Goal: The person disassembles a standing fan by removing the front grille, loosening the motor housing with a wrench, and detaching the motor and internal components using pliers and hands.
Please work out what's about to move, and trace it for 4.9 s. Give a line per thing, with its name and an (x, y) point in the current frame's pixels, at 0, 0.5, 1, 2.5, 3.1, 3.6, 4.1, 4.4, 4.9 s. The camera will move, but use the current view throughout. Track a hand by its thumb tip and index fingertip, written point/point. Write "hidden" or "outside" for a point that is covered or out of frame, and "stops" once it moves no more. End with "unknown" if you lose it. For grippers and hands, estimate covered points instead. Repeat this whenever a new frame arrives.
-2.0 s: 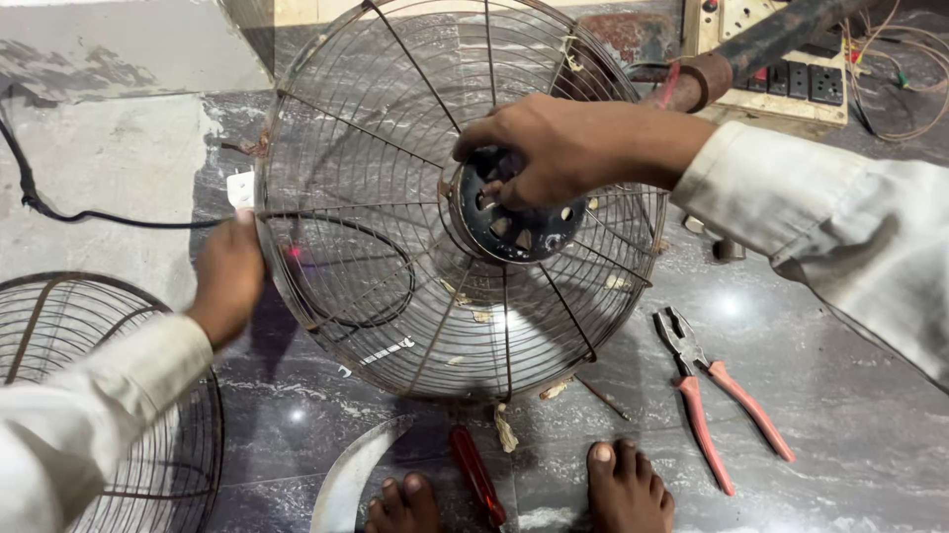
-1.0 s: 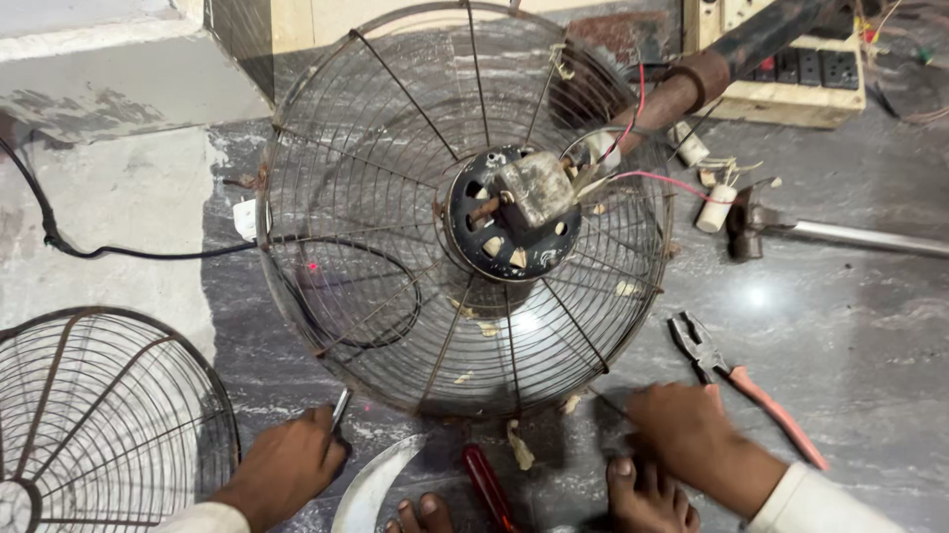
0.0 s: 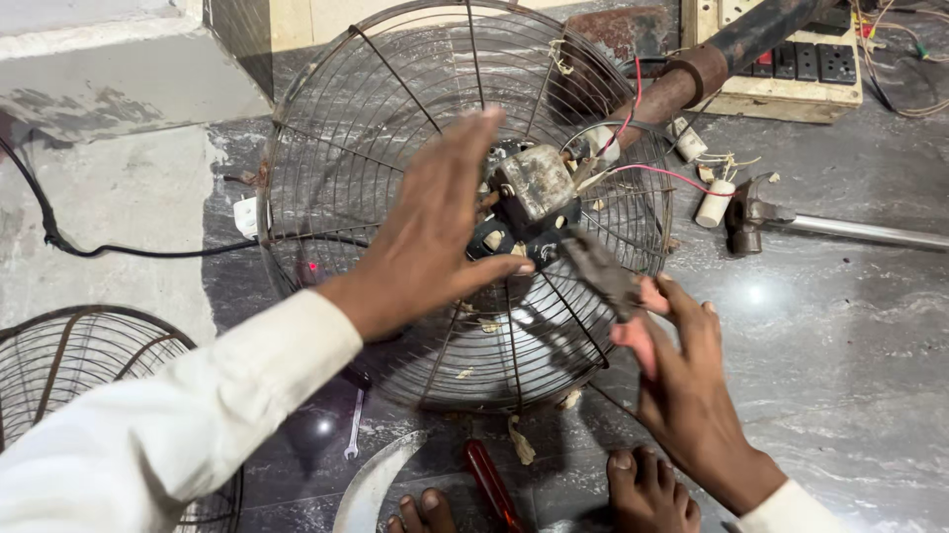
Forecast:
standing fan with motor and rear grille: (507, 207) (502, 210) (498, 253) stops
pliers with pink handles: (630, 311) (593, 292) (585, 287) (567, 286) (570, 293) (571, 290) (589, 262) (582, 283) (583, 284)
left hand: (530, 268)/(500, 118) (551, 244)/(525, 165) (516, 251)/(506, 202) (522, 245)/(505, 196) stops
right hand: (655, 368)/(629, 317) (629, 336)/(614, 297) (635, 318)/(614, 295) (604, 366)/(604, 326) (611, 376)/(609, 332) (590, 361)/(627, 325) (615, 305)/(642, 265) (629, 344)/(640, 284) (600, 327)/(638, 302)

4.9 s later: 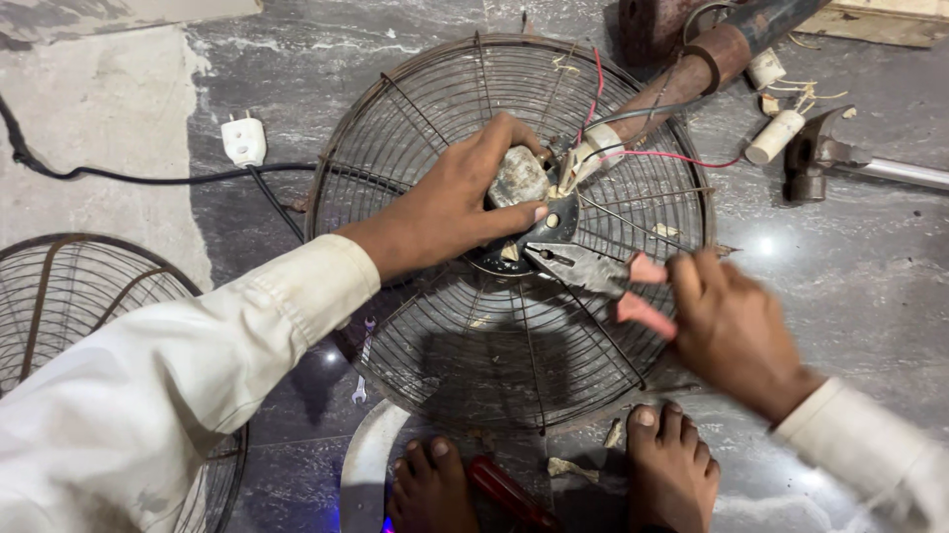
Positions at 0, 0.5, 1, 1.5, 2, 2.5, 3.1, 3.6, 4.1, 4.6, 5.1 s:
standing fan with motor and rear grille: (516, 227) (513, 228) (518, 226) (518, 221) (526, 224) (520, 219) (516, 220) (520, 204) stops
pliers with pink handles: (623, 284) (597, 311) (635, 260) (603, 319) (645, 233) (612, 318) (624, 283) (636, 251) (607, 263) (613, 259) (619, 246)
left hand: (549, 210)/(534, 151) (551, 211)/(530, 157) (552, 219)/(535, 158) (557, 208)/(534, 158) (560, 214)/(539, 158) (558, 209)/(535, 155) (558, 201)/(538, 148) (497, 242)/(481, 221) (542, 296)/(518, 271) (550, 289)/(528, 273) (471, 276)/(474, 254)
right hand: (634, 303)/(680, 276) (622, 382)/(659, 320) (661, 283)/(691, 238) (618, 373)/(670, 339) (697, 249)/(719, 198) (623, 358)/(661, 334) (645, 318)/(670, 255) (655, 272)/(674, 235) (678, 297)/(652, 241) (667, 315)/(662, 251) (670, 289)/(667, 240)

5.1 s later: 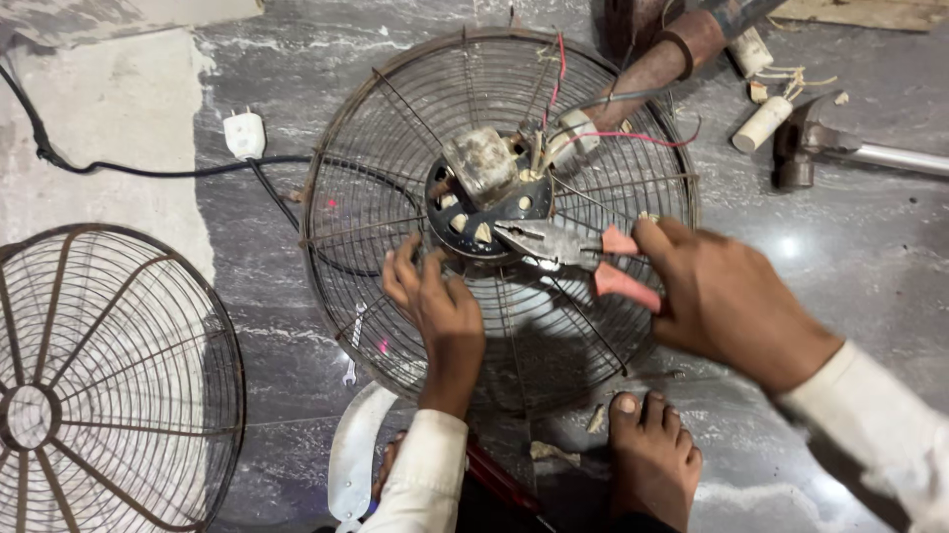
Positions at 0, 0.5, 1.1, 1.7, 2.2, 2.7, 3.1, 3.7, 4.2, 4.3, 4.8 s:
pliers with pink handles: (601, 258) (592, 263) (607, 195) (762, 290) (706, 278) (713, 238) (590, 265) (567, 302) (556, 328) (546, 328) (539, 319)
left hand: (452, 283)/(456, 261) (439, 265)/(432, 235) (502, 249)/(516, 219) (521, 238)/(516, 233) (499, 225)/(498, 214) (482, 214)/(486, 210) (423, 213)/(447, 200) (491, 217)/(479, 198) (486, 530)/(482, 420) (561, 521)/(544, 409) (574, 435)/(588, 443)
right hand: (652, 304)/(650, 253) (622, 299)/(648, 237) (668, 187)/(631, 138) (763, 332)/(758, 306) (716, 365)/(691, 293) (689, 337)/(673, 239) (645, 305)/(617, 256) (596, 365)/(595, 303) (554, 378)/(575, 363) (549, 381)/(574, 364) (524, 381)/(558, 351)

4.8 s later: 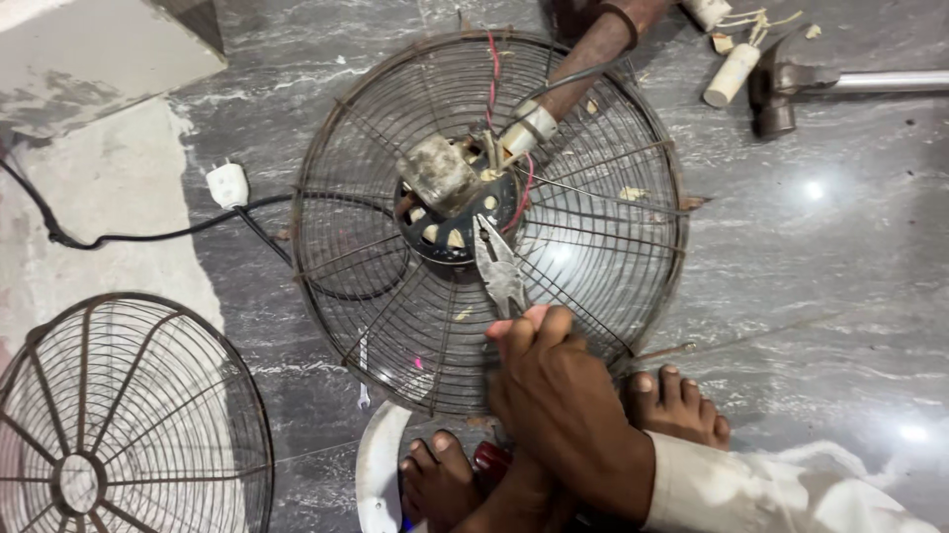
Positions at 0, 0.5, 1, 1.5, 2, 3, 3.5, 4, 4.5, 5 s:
pliers with pink handles: (512, 308) (505, 322) (510, 311) (530, 298) (536, 299) (541, 280) (559, 186) (531, 276) (549, 181) (534, 276)
left hand: (569, 414)/(590, 418) (534, 409)/(561, 436) (548, 396)/(578, 422) (575, 391)/(602, 408) (631, 427)/(632, 394) (548, 334)/(514, 289) stops
right hand: (501, 371)/(529, 336) (570, 252)/(537, 218) (585, 246)/(580, 208) (539, 393)/(537, 318) (513, 354)/(548, 289) (555, 326)/(580, 290) (647, 399)/(653, 376) (550, 317)/(586, 305) (649, 410)/(651, 385) (552, 319)/(582, 298)

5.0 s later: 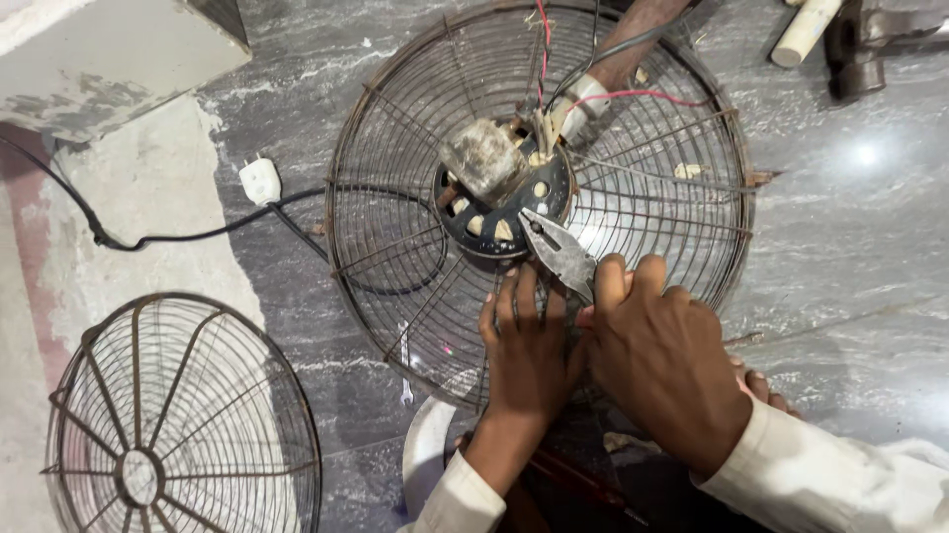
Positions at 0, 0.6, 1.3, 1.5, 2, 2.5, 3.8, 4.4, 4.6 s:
pliers with pink handles: (593, 284) (742, 190) (841, 237) (830, 227) (898, 239) (898, 239) (852, 232) (674, 257) (665, 254)
left hand: (596, 335)/(557, 278) (544, 246)/(535, 211) (549, 239)/(525, 241) (553, 239)/(531, 232) (564, 229)/(531, 244) (556, 230)/(531, 213) (541, 231)/(539, 219) (335, 351)/(322, 353) (350, 343)/(326, 341)
right hand: (599, 317)/(632, 295) (739, 208)/(720, 187) (840, 267)/(851, 239) (824, 259)/(858, 230) (754, 285)/(768, 198) (744, 302)/(757, 211) (821, 273)/(878, 225) (691, 295)/(719, 260) (662, 285)/(686, 251)

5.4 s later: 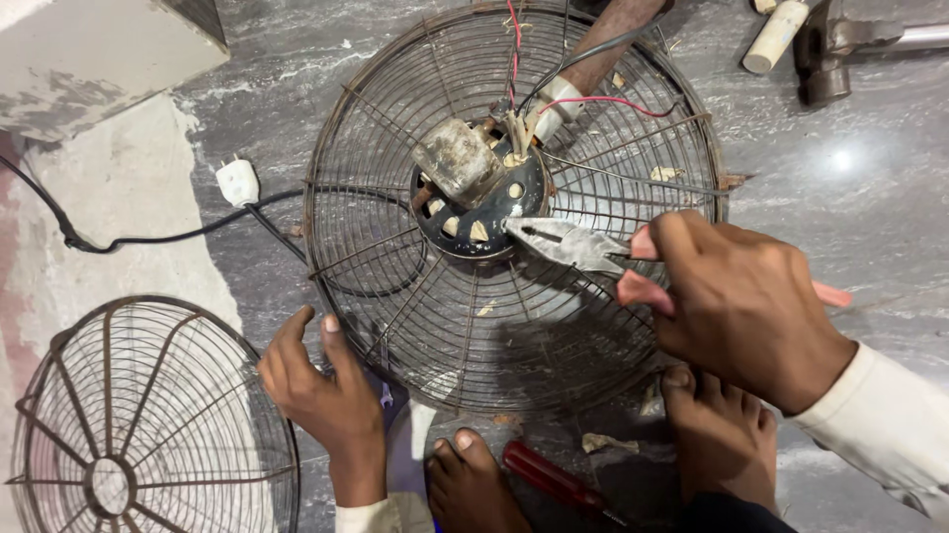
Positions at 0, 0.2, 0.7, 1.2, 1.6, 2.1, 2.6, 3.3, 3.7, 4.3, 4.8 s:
standing fan with motor and rear grille: (486, 198) (486, 198) (486, 198) (486, 198) (486, 198) (486, 198) (479, 205) (383, 174) (376, 142) (366, 151) (262, 96)
pliers with pink handles: (629, 262) (625, 265) (612, 275) (601, 271) (707, 225) (815, 301) stops
left hand: (329, 320)/(309, 315) (338, 314)/(318, 308) (353, 317)/(337, 308) (369, 315)/(352, 301) (478, 341)/(445, 315) (553, 428)/(540, 364) (534, 425)/(547, 397) outside outside outside unknown
right hand: (640, 281)/(672, 261) (632, 278)/(669, 257) (625, 284)/(664, 247) (627, 291)/(646, 235) (728, 267)/(759, 230) (698, 294)/(710, 297) (730, 275)/(709, 292) (620, 358)/(625, 335) (671, 407)/(682, 385) (681, 387)/(675, 361) (423, 207)/(394, 187)

